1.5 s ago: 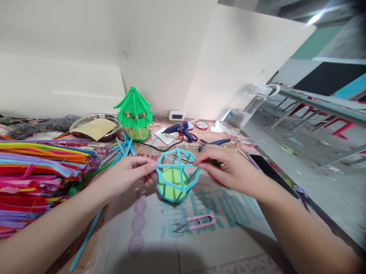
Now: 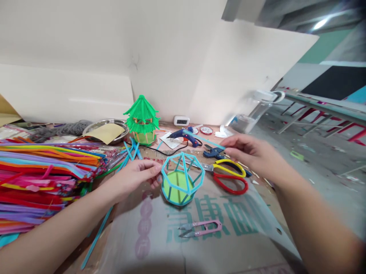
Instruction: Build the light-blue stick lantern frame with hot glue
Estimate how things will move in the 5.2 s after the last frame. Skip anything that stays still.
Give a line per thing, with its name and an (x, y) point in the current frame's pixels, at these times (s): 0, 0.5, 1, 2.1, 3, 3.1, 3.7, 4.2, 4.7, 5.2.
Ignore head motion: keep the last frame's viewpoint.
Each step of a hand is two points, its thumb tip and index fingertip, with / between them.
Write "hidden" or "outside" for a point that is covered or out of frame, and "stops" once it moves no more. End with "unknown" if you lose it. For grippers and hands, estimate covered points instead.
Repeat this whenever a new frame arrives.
dark blue hot glue gun: (185, 135) (185, 135) (190, 132) hidden (203, 161) (203, 160) (206, 160) (208, 135) (186, 137) (186, 137)
long light-blue pipe cleaner: (212, 143) (231, 203) (231, 203) (231, 203) (231, 203) (231, 203) (231, 203) (231, 203) (231, 203) (205, 186)
left hand: (165, 167)/(158, 181) (166, 173)/(163, 182) (165, 176)/(165, 179) (164, 173)/(166, 175) (164, 174)/(167, 176) (164, 174)/(167, 176) (164, 173)/(166, 176) (162, 174)/(163, 178) stops
right hand: (221, 153)/(218, 151) (198, 142)/(199, 135) (189, 139)/(192, 142) unknown

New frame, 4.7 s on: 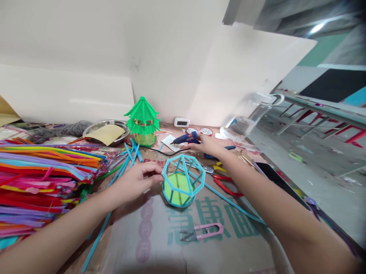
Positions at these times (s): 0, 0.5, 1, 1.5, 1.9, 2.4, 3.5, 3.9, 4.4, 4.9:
long light-blue pipe cleaner: (233, 205) (207, 188) (224, 141) (193, 168) (191, 169) (191, 169) (202, 169) stops
left hand: (164, 177)/(165, 181) (165, 178)/(165, 181) (165, 179)/(166, 181) (161, 166)/(160, 177) (165, 167)/(161, 182) (167, 169)/(160, 185) (166, 171)/(158, 187) (166, 171)/(159, 185) stops
right hand: (189, 144)/(192, 140) (205, 190)/(208, 187) (235, 152)/(227, 141) (206, 169)/(201, 167) (204, 169)/(197, 169) (203, 169)/(195, 169) (213, 169)/(207, 170) (214, 173)/(208, 173) stops

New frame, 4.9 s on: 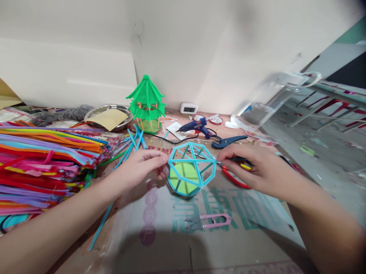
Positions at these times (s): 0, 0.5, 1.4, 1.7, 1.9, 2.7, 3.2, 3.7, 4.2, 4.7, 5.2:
long light-blue pipe cleaner: (213, 161) (212, 161) (210, 162) (211, 161) (211, 162) (214, 161) (219, 162) (219, 162) (221, 160) (247, 140) (217, 145)
left hand: (170, 158)/(166, 172) (171, 159)/(164, 173) (171, 159)/(164, 175) (170, 156)/(168, 172) (171, 160)/(164, 174) (170, 156)/(167, 173) (141, 128)/(140, 131) (196, 119)/(186, 131) (198, 154)/(197, 154) (200, 157)/(195, 162) (190, 148)/(186, 151)
right hand: (225, 164)/(219, 163) (225, 165)/(219, 164) (226, 165)/(220, 166) (225, 166)/(219, 165) (224, 166)/(219, 165) (226, 164)/(220, 162) (246, 141)/(239, 140) (229, 134)/(224, 138) (232, 162)/(224, 158) (244, 158)/(237, 150) (221, 150)/(220, 141)

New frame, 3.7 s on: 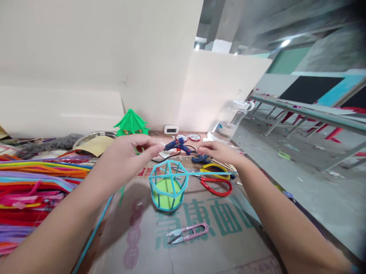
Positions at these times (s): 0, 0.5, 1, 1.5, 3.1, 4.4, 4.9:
dark blue hot glue gun: (176, 144) (176, 144) (176, 144) (176, 144) (203, 146) (211, 148) (207, 155)
long light-blue pipe cleaner: (193, 174) (195, 173) (208, 154) (188, 160) (213, 177) (198, 173) (198, 176)
left hand: (161, 144)/(158, 153) (170, 169)/(171, 169) (173, 171)/(171, 176) (164, 165)/(162, 168) (167, 175)/(165, 177) (163, 174)/(167, 174) (163, 174)/(165, 176)
right hand: (199, 150)/(197, 153) (201, 173)/(196, 170) (200, 169)/(198, 163) (197, 164)/(196, 156) (198, 152)/(193, 158) (209, 154)/(204, 161) unknown

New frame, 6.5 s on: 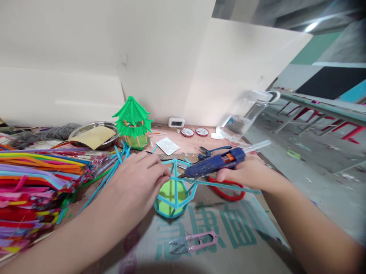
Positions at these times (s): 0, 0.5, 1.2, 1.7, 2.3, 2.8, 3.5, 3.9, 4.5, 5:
light-blue lantern frame with green base: (174, 187) (174, 188) (174, 188) (168, 187) (160, 186) (169, 194) (167, 194) (167, 186) (169, 180) (171, 181)
dark blue hot glue gun: (214, 164) (221, 149) (217, 144) (197, 133) (182, 141) stops
long light-blue pipe cleaner: (212, 184) (208, 188) (224, 192) (216, 173) (202, 201) (203, 199) (193, 184) (190, 174) (191, 171) (191, 170)
left hand: (167, 175)/(168, 178) (166, 174)/(167, 180) (167, 176)/(167, 179) (159, 165)/(161, 163) (134, 195)/(147, 162) (144, 192)/(150, 179) (150, 180)/(150, 184) (148, 195)/(151, 184) (162, 206)/(164, 177) (160, 202)/(164, 181)
right hand: (210, 175)/(206, 170) (224, 153)/(216, 165) (213, 149)/(208, 152) (196, 140)/(196, 141) (185, 147)/(189, 145) (223, 185)/(224, 177) (199, 188)/(195, 188) (196, 177)/(192, 176) (196, 175)/(192, 175) (197, 173)/(193, 172)

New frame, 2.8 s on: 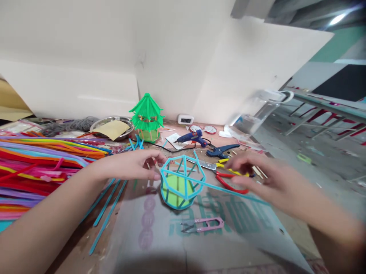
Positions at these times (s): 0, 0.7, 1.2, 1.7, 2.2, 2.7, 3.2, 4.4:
light-blue lantern frame with green base: (182, 182) (181, 181) (180, 175) (181, 171) (182, 172) (182, 173) (186, 173) (187, 175)
long light-blue pipe cleaner: (213, 187) (203, 175) (200, 166) (201, 164) (202, 163) (204, 166) (206, 167) (201, 170)
left hand: (161, 178)/(165, 169) (167, 167)/(165, 173) (165, 181)/(166, 173) (175, 193)/(176, 168) (172, 190)/(176, 172) (177, 192)/(180, 172) (172, 147)/(171, 149) (190, 162)/(182, 170)
right hand: (233, 175)/(234, 169) (211, 177)/(207, 178) (207, 168)/(204, 167) (208, 167)/(204, 166) (208, 165)/(204, 164) (213, 169)/(208, 169) (210, 171)/(204, 165) (209, 172)/(203, 170)

